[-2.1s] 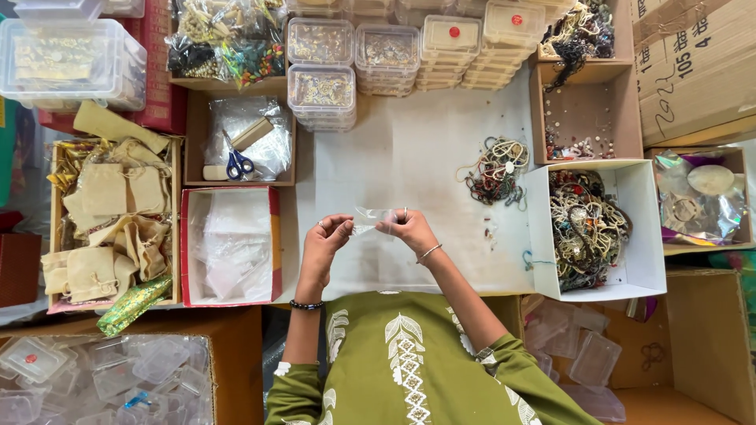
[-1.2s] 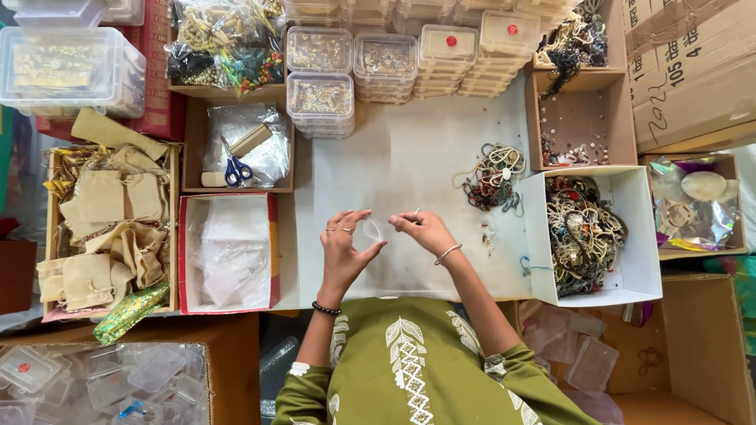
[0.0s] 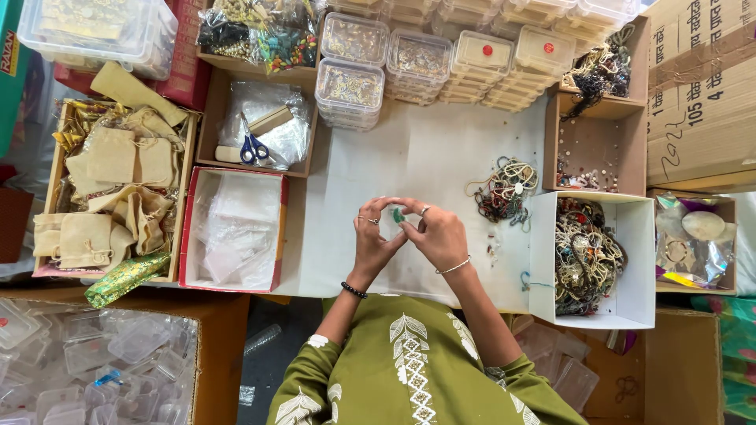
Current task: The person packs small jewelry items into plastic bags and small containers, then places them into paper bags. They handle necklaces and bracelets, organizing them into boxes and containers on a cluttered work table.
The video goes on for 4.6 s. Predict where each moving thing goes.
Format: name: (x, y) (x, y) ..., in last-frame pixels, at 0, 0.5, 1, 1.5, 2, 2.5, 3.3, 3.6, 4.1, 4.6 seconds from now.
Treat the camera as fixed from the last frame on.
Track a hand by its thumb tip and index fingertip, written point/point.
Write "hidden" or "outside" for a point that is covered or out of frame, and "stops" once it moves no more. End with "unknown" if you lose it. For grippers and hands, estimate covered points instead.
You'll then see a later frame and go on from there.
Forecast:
small clear plastic bag: (393, 221) (408, 218) (410, 221) (398, 222) (437, 202) (415, 227) (423, 230) (403, 222) stops
green bead bracelet: (397, 216) (414, 226) (411, 226) (398, 224) (436, 203) (412, 228) (419, 229) (400, 221) (401, 216) (405, 217)
beige drawstring pouch: hidden hidden hidden hidden hidden (143, 217) (357, 207) (364, 208) (381, 205) (399, 207)
left hand: (410, 230)/(393, 200) (406, 228)/(401, 208) (398, 216)/(406, 210) (377, 218)/(384, 204) (148, 225)/(142, 222) (127, 208)/(123, 204) (390, 224)/(380, 213) (381, 218)/(381, 217) (396, 218)/(394, 214) (393, 217)/(391, 212)
right hand: (401, 224)/(398, 199) (419, 209)/(422, 192) (428, 220)/(422, 215) (410, 227)/(409, 215) (444, 212)/(448, 206) (423, 226)/(428, 224) (433, 231)/(434, 229) (415, 225)/(414, 222) (402, 219)/(404, 216) (410, 220)/(413, 218)

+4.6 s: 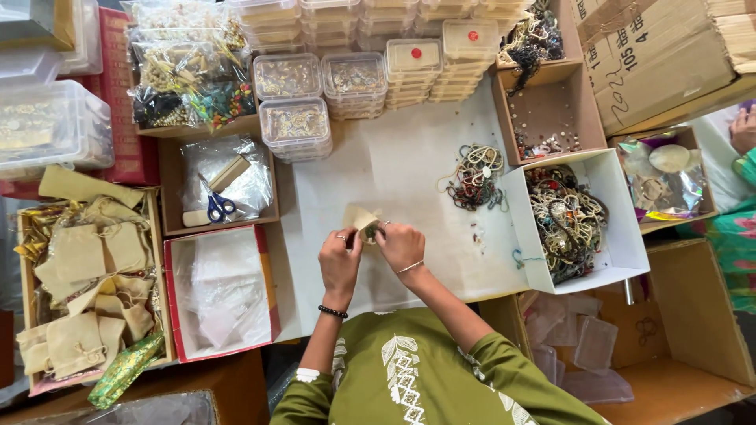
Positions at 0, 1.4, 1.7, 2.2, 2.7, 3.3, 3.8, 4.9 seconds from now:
beige drawstring pouch: (361, 222) (431, 185) (369, 244) (350, 197) (361, 208) (373, 221) (376, 215) (373, 209)
left hand: (358, 233)/(354, 229) (319, 222)/(360, 211) (327, 230)/(361, 219) (341, 240)/(338, 236) (360, 237)/(364, 246) (350, 248)/(351, 245) (374, 237)/(372, 237) (373, 239)/(371, 226)
right hand: (376, 230)/(379, 227) (450, 231)/(445, 230) (393, 241)/(392, 235) (413, 256)/(415, 249) (371, 238)/(369, 232) (395, 243)/(394, 240) (386, 238)/(385, 234) (394, 236)/(386, 227)

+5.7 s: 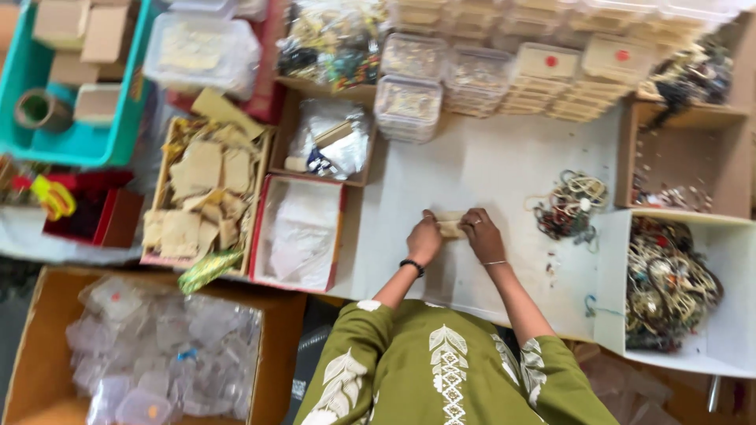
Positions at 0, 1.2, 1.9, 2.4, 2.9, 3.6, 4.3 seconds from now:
beige drawstring pouch: (449, 224) (458, 229) (456, 219) (504, 214) (463, 230) (458, 234) (459, 233)
small clear hinged plastic box: hidden hidden (178, 327) (443, 238) (461, 240) (458, 234) (459, 233)
left hand: (435, 223)/(429, 217) (255, 360)/(246, 354) (209, 327)/(196, 332) (419, 241)/(422, 241) (430, 239)/(457, 229) (450, 236)/(446, 210) (441, 225)/(450, 198)
right hand: (461, 226)/(463, 222) (464, 232)/(470, 238) (466, 224)/(472, 230) (505, 227)/(502, 228) (472, 227)/(484, 224) (485, 243)/(478, 223) (472, 234)/(479, 224)

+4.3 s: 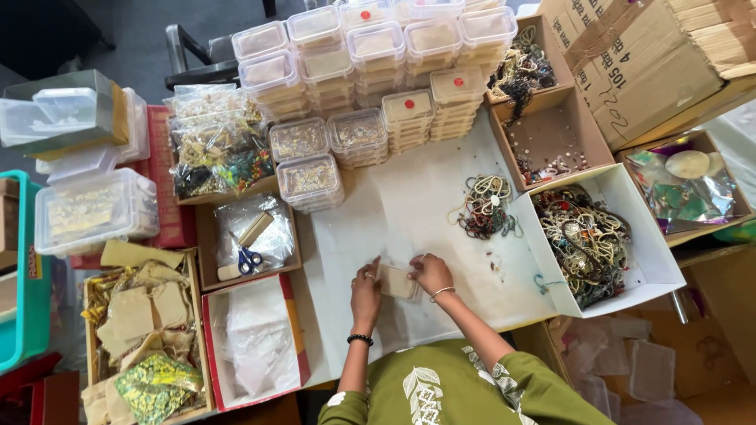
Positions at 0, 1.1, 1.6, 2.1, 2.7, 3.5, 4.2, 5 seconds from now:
beige drawstring pouch: (397, 281) (401, 195) (397, 120) (409, 130) (443, 191) (407, 98) (421, 93) (425, 93)
small clear hinged plastic box: (397, 281) (399, 195) (397, 120) (409, 130) (443, 191) (407, 98) (421, 93) (425, 93)
right hand: (409, 276)/(411, 264) (410, 221)/(410, 213) (389, 126)/(388, 129) (436, 284)/(430, 263) (498, 260)/(510, 241) (492, 254)/(503, 234) (491, 252)/(503, 232) (490, 253)/(512, 234)

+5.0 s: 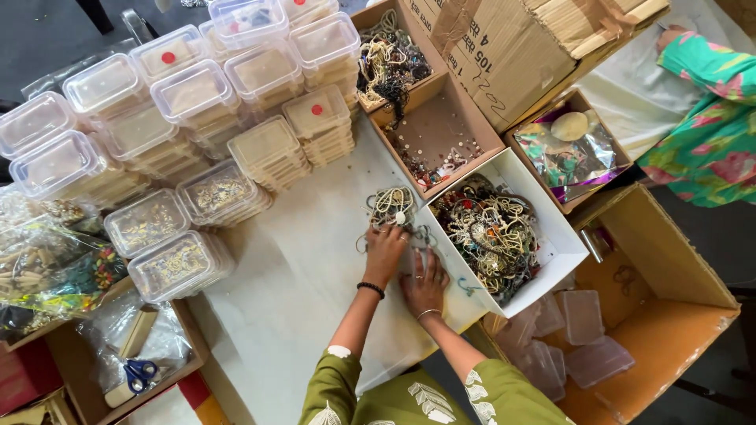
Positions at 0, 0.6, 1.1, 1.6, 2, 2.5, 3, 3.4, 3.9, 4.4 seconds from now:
tangled bunch of dark bracelets: (389, 233) (361, 226) (342, 218) (342, 218) (345, 219) (342, 229) (342, 229) (342, 229) (373, 213) (396, 215)
white bead necklace with round pendant: (393, 208) (393, 208) (393, 208) (399, 201) (396, 252) stops
left hand: (401, 244)/(406, 236) (374, 230)/(373, 219) (382, 217)/(378, 208) (401, 212)/(398, 205) (375, 217)/(371, 205) (400, 211)/(396, 207) (409, 211)/(394, 226) (326, 344)/(318, 325) (385, 227)/(365, 204) (370, 222)/(360, 201)

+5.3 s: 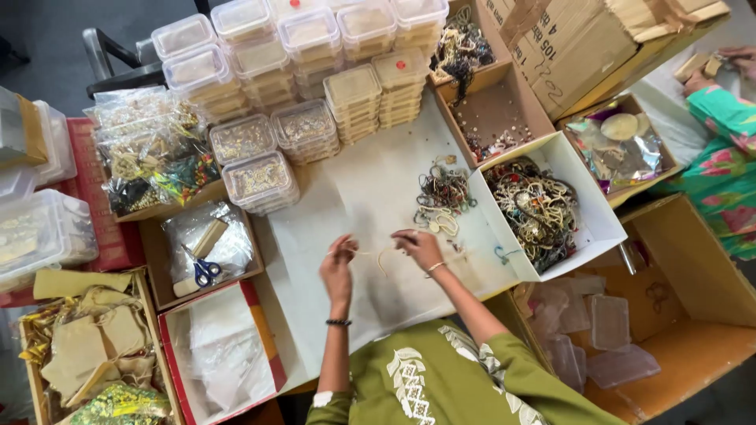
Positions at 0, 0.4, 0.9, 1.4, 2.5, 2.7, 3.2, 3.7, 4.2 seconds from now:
thin gold cord bracelet: (373, 254) (343, 246) (344, 248) (339, 249) (365, 257) (385, 245) (377, 243) (377, 245) (356, 238)
left hand: (347, 243)/(352, 235) (288, 281)/(289, 274) (361, 300)/(367, 284) (381, 277)/(380, 274) (373, 262)/(382, 264) (382, 270)/(392, 276) (374, 269)/(383, 263) (342, 266)/(349, 264) (346, 236)/(333, 222)
right hand: (399, 240)/(392, 234) (399, 258)/(392, 251) (396, 269)/(396, 266) (387, 259)/(389, 255) (379, 252)/(375, 250) (399, 216)/(395, 215) (400, 226)/(398, 221) (423, 218)/(423, 216) (393, 250)/(391, 250)

